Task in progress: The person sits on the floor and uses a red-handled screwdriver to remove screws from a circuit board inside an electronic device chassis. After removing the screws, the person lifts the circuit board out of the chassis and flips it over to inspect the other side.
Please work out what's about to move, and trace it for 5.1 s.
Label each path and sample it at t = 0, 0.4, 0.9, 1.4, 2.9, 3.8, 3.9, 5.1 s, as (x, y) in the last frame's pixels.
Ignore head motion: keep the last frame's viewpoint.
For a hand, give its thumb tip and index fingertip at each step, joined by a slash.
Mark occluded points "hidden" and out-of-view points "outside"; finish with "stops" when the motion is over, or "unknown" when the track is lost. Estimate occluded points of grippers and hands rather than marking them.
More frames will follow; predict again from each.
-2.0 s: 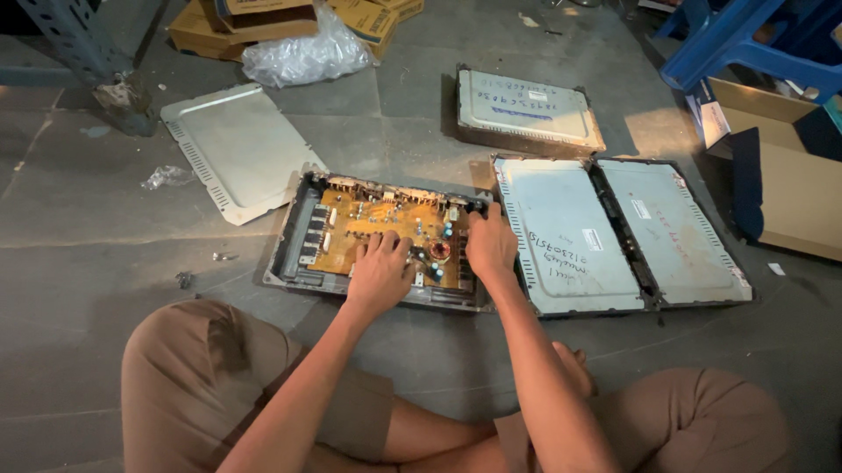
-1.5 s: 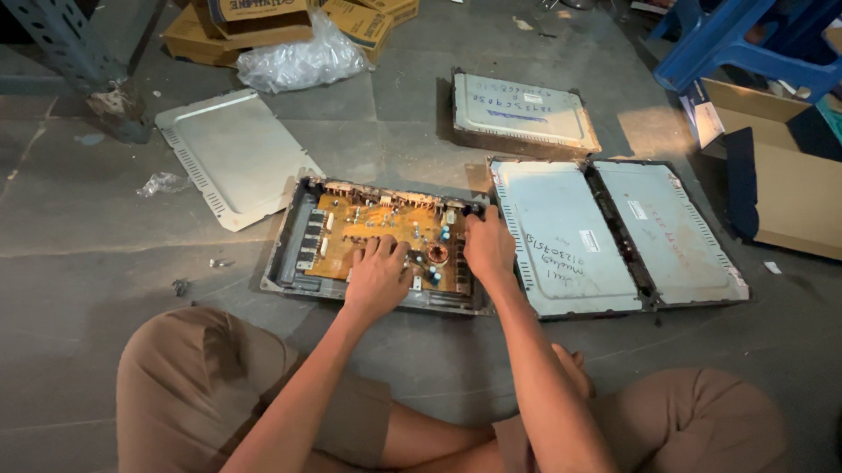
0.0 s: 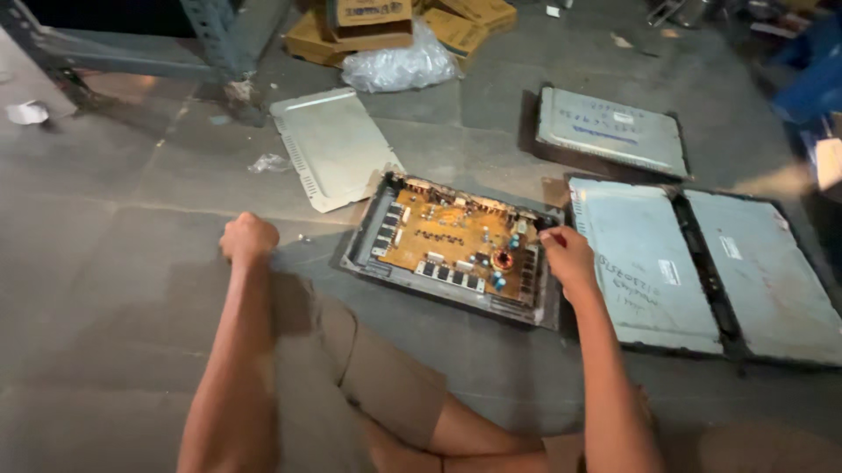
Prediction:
red-handled screwdriver: (555, 239) (566, 241) (561, 239) (565, 232) (564, 246) (515, 223) (511, 222) (504, 228)
left hand: (258, 225)/(250, 223) (281, 233)/(273, 232) (285, 224)/(266, 219) (450, 273)/(454, 250) (445, 285)/(444, 263) stops
right hand: (543, 235)/(542, 234) (558, 236)/(561, 229) (548, 234)/(560, 222) (550, 228)/(562, 223) (556, 235)/(563, 236) (504, 224)/(512, 204) (504, 227)/(507, 205) (503, 221)/(500, 206)

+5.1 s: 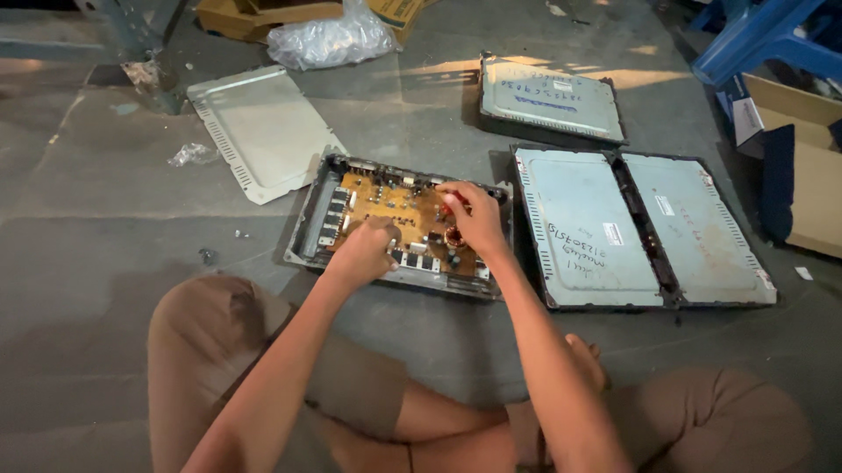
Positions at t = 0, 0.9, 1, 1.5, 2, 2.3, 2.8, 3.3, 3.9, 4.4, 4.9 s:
left hand: (394, 265)/(394, 245) (394, 267)/(396, 244) (393, 268)/(395, 245) (393, 267)/(396, 243) (396, 267)/(398, 242) (395, 268)/(397, 242) (396, 267)/(396, 244) (396, 266)/(397, 244) (397, 265)/(398, 241) (415, 236)/(408, 228) (439, 208)/(440, 185)
right hand: (448, 199)/(443, 185) (449, 197)/(438, 189) (452, 191)/(438, 186) (459, 185)/(443, 190) (439, 185)/(445, 188) (440, 187)/(439, 189) (446, 185)/(450, 187) (450, 179)/(438, 183) (435, 187)/(435, 183) (442, 200)/(442, 182) (445, 200)/(452, 189)

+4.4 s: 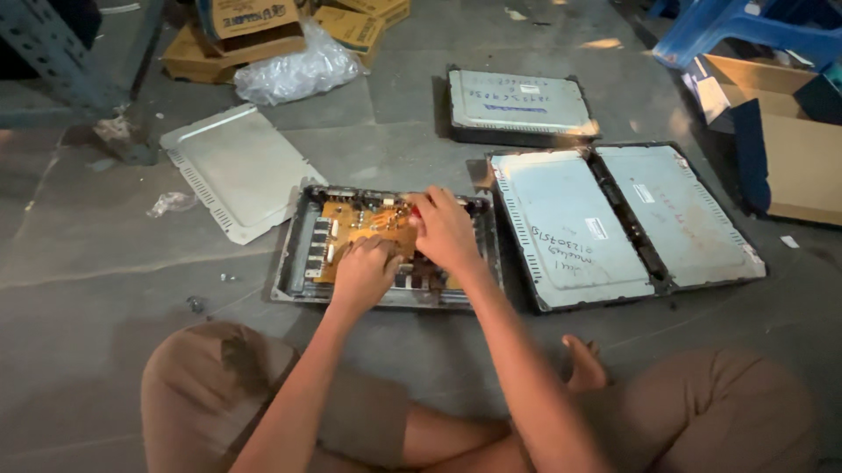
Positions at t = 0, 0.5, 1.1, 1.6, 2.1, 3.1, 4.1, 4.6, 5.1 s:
red-handled screwdriver: (414, 213) (429, 214) (432, 213) (425, 213) (422, 212) (425, 209) (430, 213) (436, 213) (458, 203)
left hand: (396, 259)/(389, 252) (418, 227)/(415, 204) (418, 224)/(421, 204) (415, 228)/(419, 209) (419, 226)/(419, 212) (414, 227)/(415, 205) (415, 232)/(415, 215) (410, 237)/(415, 220) (418, 236)/(420, 224)
right hand: (417, 219)/(414, 201) (421, 219)/(426, 207) (425, 220)/(431, 203) (423, 216)/(427, 202) (419, 212)/(426, 202) (421, 211)/(425, 199) (426, 215)/(427, 200) (439, 212)/(433, 199) (462, 203)/(455, 190)

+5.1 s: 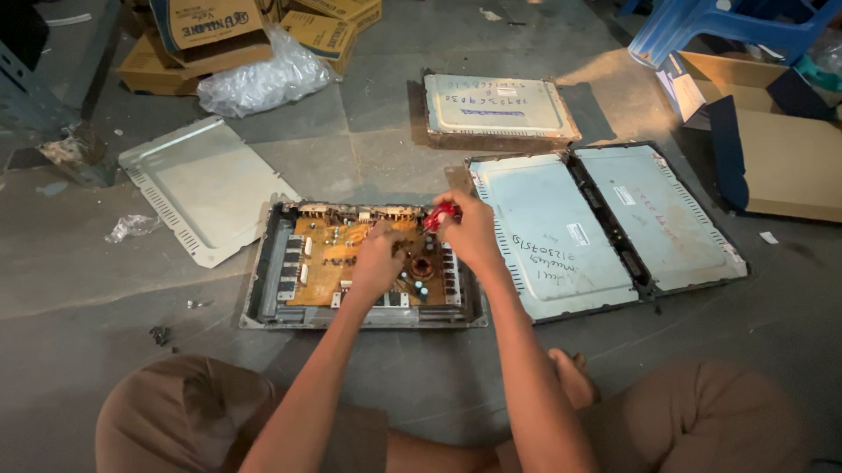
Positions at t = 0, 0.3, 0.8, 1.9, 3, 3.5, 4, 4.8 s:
red-handled screwdriver: (441, 217) (445, 216) (425, 232) hidden hidden hidden hidden hidden
left hand: (402, 250)/(403, 237) (361, 227)/(360, 222) (138, 328)/(127, 332) (292, 280)/(283, 276) (299, 271)/(280, 278) (303, 268)/(281, 278) (299, 263)/(277, 275) (294, 249)/(280, 254)
right hand: (445, 217)/(438, 203) (448, 215)/(443, 201) (432, 218)/(426, 209) (459, 261)/(463, 266) (440, 263)/(455, 259) (436, 265)/(451, 263) (435, 265)/(453, 259) (442, 259)/(459, 261)

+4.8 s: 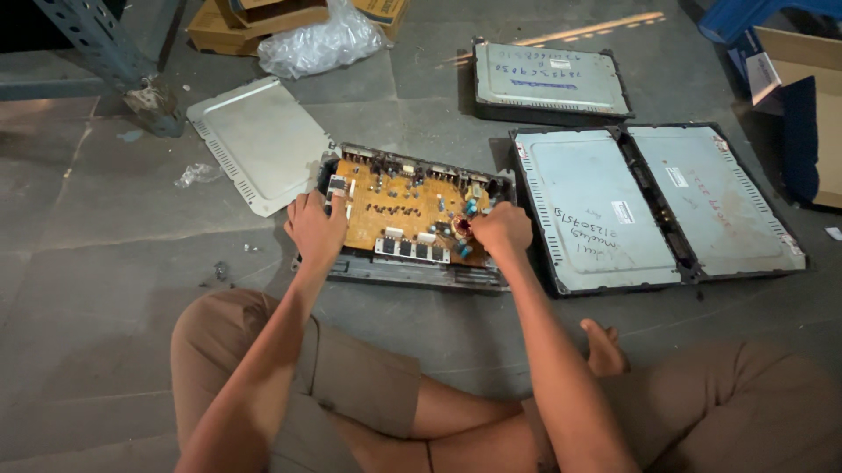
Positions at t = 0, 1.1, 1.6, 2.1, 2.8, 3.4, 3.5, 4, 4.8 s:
amber and green circuit board: (409, 208) (409, 197) (411, 167) (413, 152) (401, 154) (401, 153) (400, 150) (382, 144) (384, 141)
left hand: (340, 195)/(326, 201) (328, 188)/(320, 198) (328, 170)/(317, 179) (323, 169)/(319, 169) (293, 164)/(309, 161) (279, 143)/(304, 123) (275, 144)/(297, 119) (255, 147)/(265, 110) (257, 161)/(261, 120)
right hand: (477, 220)/(494, 224) (497, 199)/(502, 222) (500, 172)/(508, 190) (510, 155)/(523, 161) (508, 155)/(517, 150) (514, 151)/(517, 142) (514, 151)/(517, 143) (506, 158)/(510, 141) (509, 155)/(518, 137)

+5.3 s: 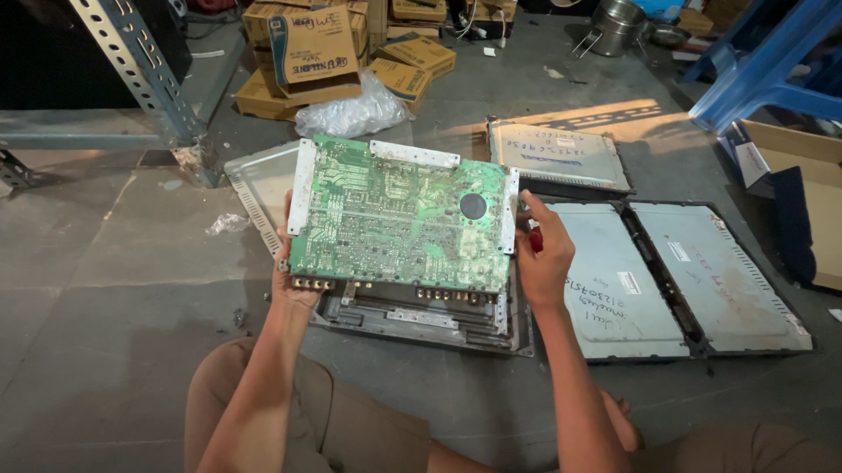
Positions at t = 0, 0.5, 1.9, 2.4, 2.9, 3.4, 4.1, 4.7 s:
amber and green circuit board: (400, 215) (401, 217) (399, 219) (406, 223) (407, 225) (410, 229) (414, 219) (416, 240)
left hand: (281, 226)/(292, 193) (282, 227)/(288, 195) (283, 220)/(295, 192) (293, 221)/(307, 192) (302, 220)/(305, 194) (301, 214)/(321, 196) (306, 218)/(324, 223) (327, 225)/(317, 254)
right hand: (518, 231)/(526, 195) (525, 231)/(519, 194) (514, 237)/(514, 197) (517, 234)/(517, 202) (512, 228)/(515, 208) (524, 233)/(520, 216) (514, 219)/(521, 233) (506, 237)/(511, 254)

